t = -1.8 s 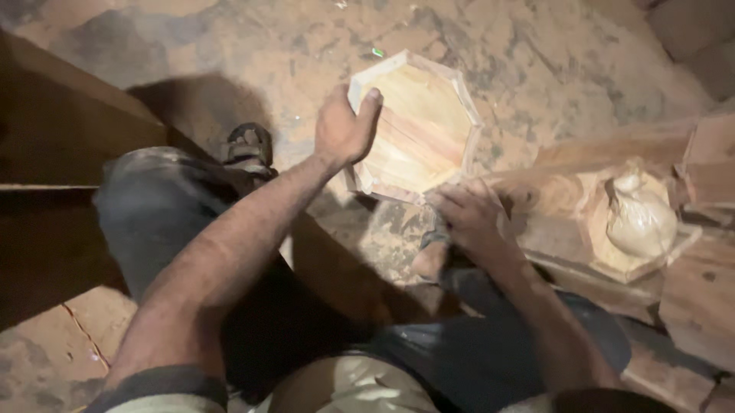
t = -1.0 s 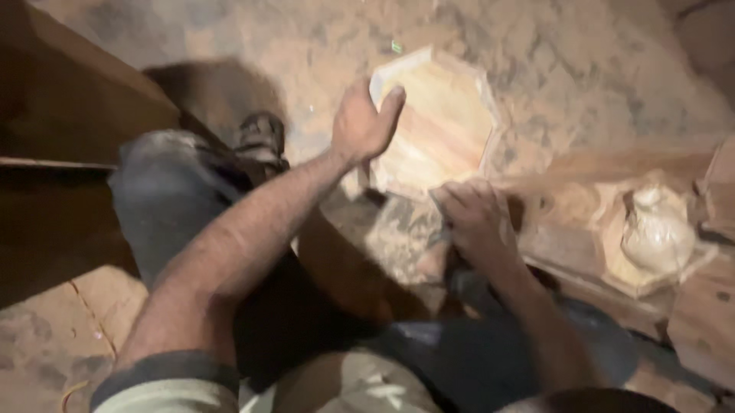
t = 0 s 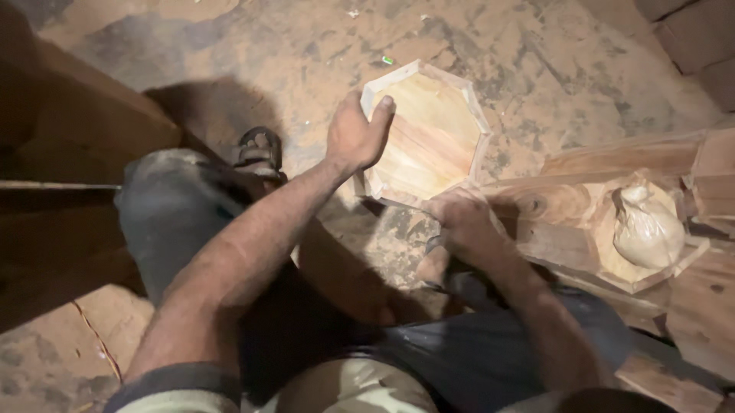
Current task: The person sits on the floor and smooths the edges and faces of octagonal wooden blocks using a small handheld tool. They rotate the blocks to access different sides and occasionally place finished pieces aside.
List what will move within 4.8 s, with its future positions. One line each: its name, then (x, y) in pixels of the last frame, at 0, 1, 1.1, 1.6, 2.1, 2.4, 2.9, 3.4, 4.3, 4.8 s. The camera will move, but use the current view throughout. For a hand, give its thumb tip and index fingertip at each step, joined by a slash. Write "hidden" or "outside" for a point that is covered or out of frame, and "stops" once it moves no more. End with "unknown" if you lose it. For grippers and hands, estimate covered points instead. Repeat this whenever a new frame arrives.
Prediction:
octagonal wooden block: (420, 133) (420, 137) (419, 137) (417, 138) (407, 131) (408, 128) (411, 127) (404, 127) (397, 119) (413, 115)
small metal putty scraper: (430, 210) (489, 173) (484, 169) (497, 160) (501, 159) (469, 160) (462, 160) (454, 165) (502, 190) (465, 159)
left hand: (388, 102)/(368, 96) (385, 103)/(364, 94) (382, 104)/(362, 95) (376, 124)/(335, 106) (363, 91)/(345, 77) (368, 88)/(351, 77) (371, 92)/(349, 83) (367, 93)/(345, 84) (364, 108)/(331, 63) (387, 111)/(351, 65)
right hand: (448, 219)/(428, 208) (492, 173)/(488, 162) (485, 177)/(480, 163) (492, 169)/(485, 161) (503, 166)/(505, 157) (471, 172)/(476, 161) (448, 188)/(463, 161) (437, 191)/(441, 185) (500, 202)/(497, 200) (465, 163)/(456, 153)

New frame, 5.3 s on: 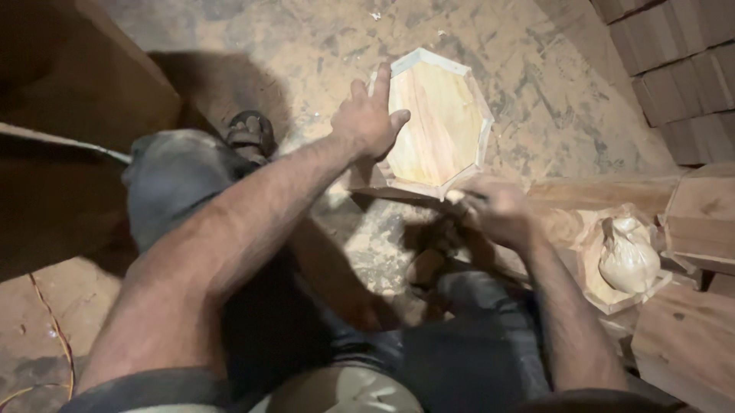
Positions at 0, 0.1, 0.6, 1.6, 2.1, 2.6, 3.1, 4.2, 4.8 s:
small metal putty scraper: (467, 198) (500, 182) (473, 174) (454, 193) (440, 196) (431, 203) (487, 175) (499, 179) (508, 178)
right hand: (470, 198)/(464, 187) (491, 188)/(484, 177) (469, 196)/(468, 174) (464, 204)/(450, 182) (451, 211)/(437, 191) (436, 209)/(422, 191) (486, 189)/(472, 179) (491, 188)/(492, 173) (494, 182)/(489, 172)

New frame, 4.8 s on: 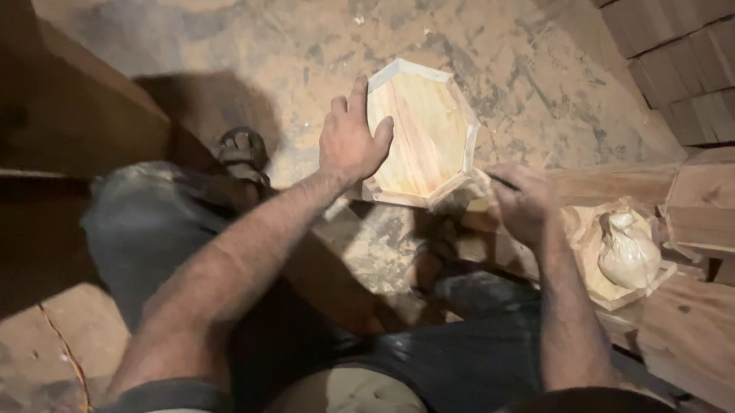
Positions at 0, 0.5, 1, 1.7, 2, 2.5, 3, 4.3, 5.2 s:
octagonal wooden block: (418, 133) (415, 135) (413, 134) (413, 136) (415, 136) (408, 139) (395, 138) (423, 149) (424, 148)
small metal putty scraper: (498, 179) (462, 200) (451, 200) (471, 168) (436, 208) (437, 209) (448, 191) (429, 220) (441, 229)
left hand: (389, 126)/(357, 75) (386, 128)/(355, 78) (385, 130)/(356, 79) (385, 129)/(355, 80) (386, 126)/(356, 77) (379, 119)/(352, 76) (355, 87)/(351, 78) (392, 107)/(381, 98) (397, 106)/(381, 92)
right hand: (485, 184)/(479, 175) (461, 211)/(457, 188) (462, 212)/(450, 189) (476, 171)/(467, 159) (453, 212)/(439, 201) (457, 207)/(447, 195) (455, 194)/(445, 187) (453, 229)/(443, 221) (450, 236)/(433, 218)

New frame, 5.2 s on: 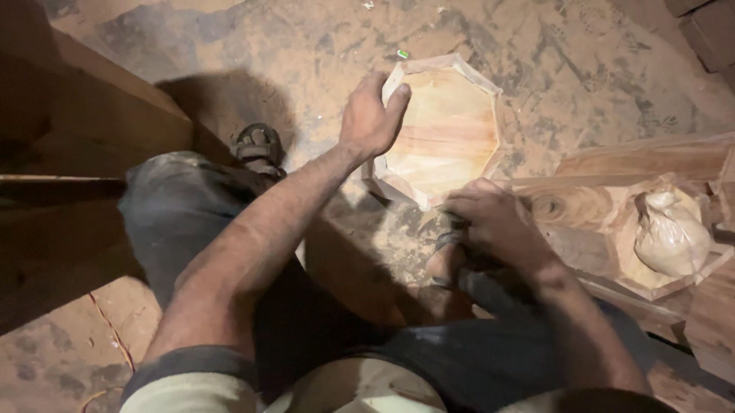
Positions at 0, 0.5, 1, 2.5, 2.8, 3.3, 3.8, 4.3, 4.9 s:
octagonal wooden block: (435, 131) (431, 133) (416, 133) (434, 136) (439, 135) (439, 131) (440, 130) (445, 126) (446, 127)
small metal putty scraper: (452, 215) (483, 213) (466, 197) (534, 167) (493, 182) (477, 201) (463, 198) (452, 204) (460, 206)
left hand: (404, 89)/(388, 76) (401, 83)/(382, 70) (381, 64)/(384, 69) (356, 69)/(360, 85) (379, 84)/(384, 96) (388, 79)/(388, 88) (393, 78)/(388, 93) (396, 76)/(393, 83) (401, 75)/(397, 82)
right hand: (462, 222)/(444, 203) (491, 213)/(481, 207) (474, 198)/(464, 192) (531, 174)/(529, 164) (505, 192)/(495, 177) (501, 211)/(481, 189) (479, 216)/(462, 192) (465, 227)/(452, 207) (477, 220)/(473, 205)

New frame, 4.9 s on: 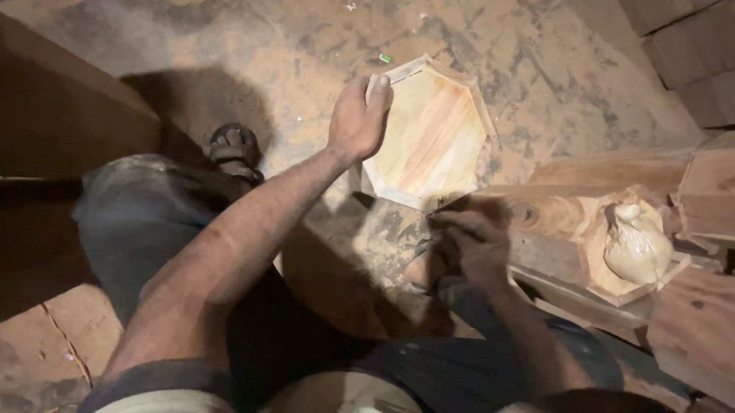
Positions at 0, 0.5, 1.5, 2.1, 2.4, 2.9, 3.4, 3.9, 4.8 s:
octagonal wooden block: (426, 134) (430, 132) (419, 134) (419, 135) (421, 135) (418, 136) (399, 138) (397, 143) (416, 143)
small metal putty scraper: (439, 213) (483, 173) (498, 203) (464, 197) (486, 178) (437, 211) (465, 179) (482, 191) (458, 192)
left hand: (382, 80)/(378, 87) (388, 79)/(381, 80) (378, 74)/(373, 79) (377, 76)/(374, 85) (379, 77)/(378, 81) (375, 77)/(376, 77) (341, 104)/(343, 91) (329, 122)/(316, 112) (377, 104)/(342, 92)
right hand: (456, 227)/(452, 213) (480, 172)/(476, 165) (497, 205)/(496, 205) (464, 206)/(455, 191) (484, 188)/(476, 173) (452, 218)/(444, 203) (464, 179)/(460, 169) (488, 193)/(484, 174) (470, 207)/(460, 193)

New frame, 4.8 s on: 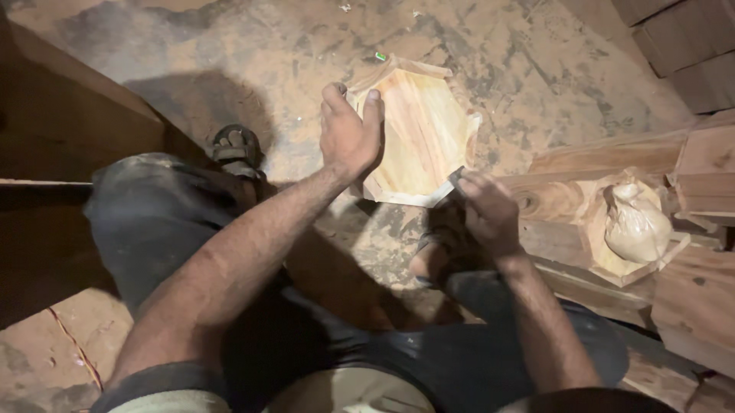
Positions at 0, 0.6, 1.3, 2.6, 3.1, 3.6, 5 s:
small metal putty scraper: (458, 179) (458, 190) (437, 200) (494, 165) (448, 185) (496, 175) (448, 211)
right hand: (470, 194)/(460, 180) (476, 207)/(454, 183) (455, 224)/(435, 195) (483, 171)/(480, 161) (448, 183)/(444, 176) (486, 184)/(484, 171) (459, 218)/(461, 213)

